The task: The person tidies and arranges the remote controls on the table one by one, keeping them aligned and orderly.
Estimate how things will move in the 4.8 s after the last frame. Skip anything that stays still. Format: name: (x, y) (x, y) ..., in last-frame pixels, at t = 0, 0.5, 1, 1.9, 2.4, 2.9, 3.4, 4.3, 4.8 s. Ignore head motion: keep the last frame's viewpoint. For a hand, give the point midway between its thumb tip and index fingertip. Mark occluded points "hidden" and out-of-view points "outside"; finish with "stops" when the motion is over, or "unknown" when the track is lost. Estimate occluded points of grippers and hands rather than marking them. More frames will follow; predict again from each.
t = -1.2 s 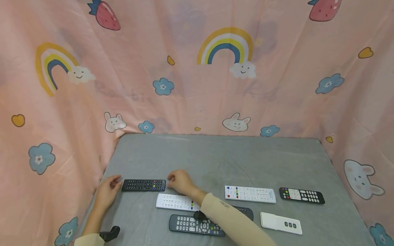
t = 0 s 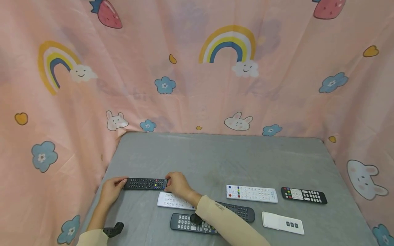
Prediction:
slim black remote control: (145, 184) (146, 184) (147, 180) (156, 168) (160, 163) (164, 161) (168, 158) (171, 155) (172, 156)
left hand: (133, 177) (132, 179) (134, 177) (141, 173) (148, 175) (155, 175) (164, 174) (170, 170) (171, 171)
right hand: (171, 183) (172, 183) (173, 177) (181, 159) (184, 151) (184, 144) (184, 140) stops

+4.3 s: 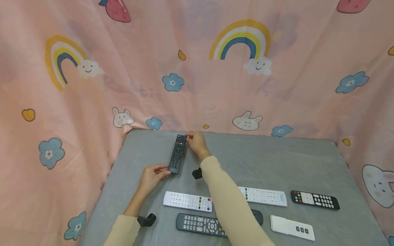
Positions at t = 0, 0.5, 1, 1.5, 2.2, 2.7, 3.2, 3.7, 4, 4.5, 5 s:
left hand: (176, 169) (177, 170) (178, 171) (178, 172) (178, 172) (175, 171) (175, 174) (172, 178) (172, 181) (174, 186) (172, 189)
right hand: (192, 136) (192, 139) (193, 141) (193, 143) (192, 143) (193, 141) (194, 141) (199, 152) (204, 165) (214, 189) (216, 196)

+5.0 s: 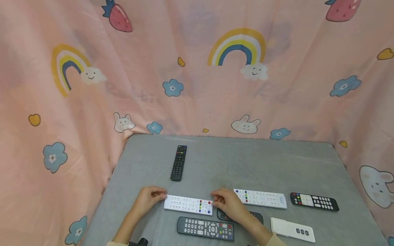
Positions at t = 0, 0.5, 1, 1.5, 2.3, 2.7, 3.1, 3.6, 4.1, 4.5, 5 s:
white remote with colored buttons: (188, 205) (188, 205) (188, 205) (188, 205) (187, 201) (188, 195) (189, 188) (190, 178) (191, 171) (192, 167) (193, 166)
left hand: (173, 193) (172, 200) (173, 201) (174, 200) (172, 198) (173, 196) (175, 192) (177, 186) (181, 182) (183, 179) (186, 180)
right hand: (216, 198) (216, 199) (215, 200) (214, 201) (214, 195) (215, 187) (217, 179) (216, 168) (216, 158) (216, 152) (214, 147)

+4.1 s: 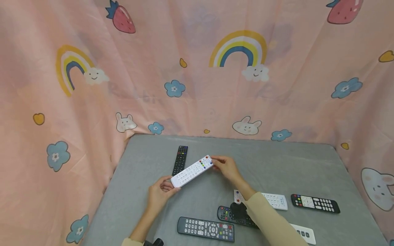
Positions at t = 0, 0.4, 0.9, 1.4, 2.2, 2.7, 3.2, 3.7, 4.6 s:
left hand: (182, 182) (184, 180) (186, 181) (190, 182) stops
right hand: (217, 159) (217, 153) (215, 148) (213, 146) (210, 145) (207, 145) (205, 145) stops

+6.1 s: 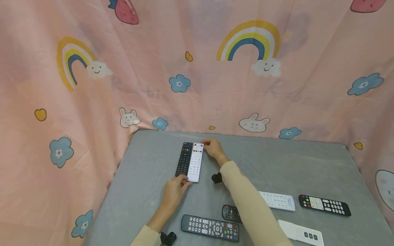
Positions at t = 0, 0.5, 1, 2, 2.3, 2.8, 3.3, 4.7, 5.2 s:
white remote with colored buttons: (271, 200) (271, 200) (271, 200) (271, 200) (271, 200) (271, 200) (281, 212) (273, 204) (266, 197)
left hand: (196, 181) (200, 191) (196, 200) (225, 197) (236, 196) (246, 199) (246, 201) (242, 190) (237, 180)
right hand: (209, 144) (213, 146) (229, 161) (283, 175) (290, 184) (296, 192) (295, 196) (288, 196) (283, 191)

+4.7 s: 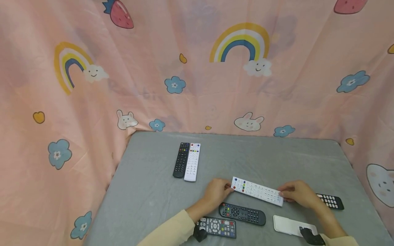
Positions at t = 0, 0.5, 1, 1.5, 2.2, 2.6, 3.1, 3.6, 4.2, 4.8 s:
white remote with colored buttons: (257, 191) (252, 184) (242, 181) (233, 176) (220, 171) (214, 166) (209, 162) (207, 161) stops
left hand: (238, 188) (234, 178) (226, 170) (219, 160) (212, 153) (209, 147) (208, 143) stops
right hand: (283, 192) (278, 188) (268, 187) (256, 187) (238, 183) (230, 181) (222, 178) (219, 177) (216, 177) (215, 178)

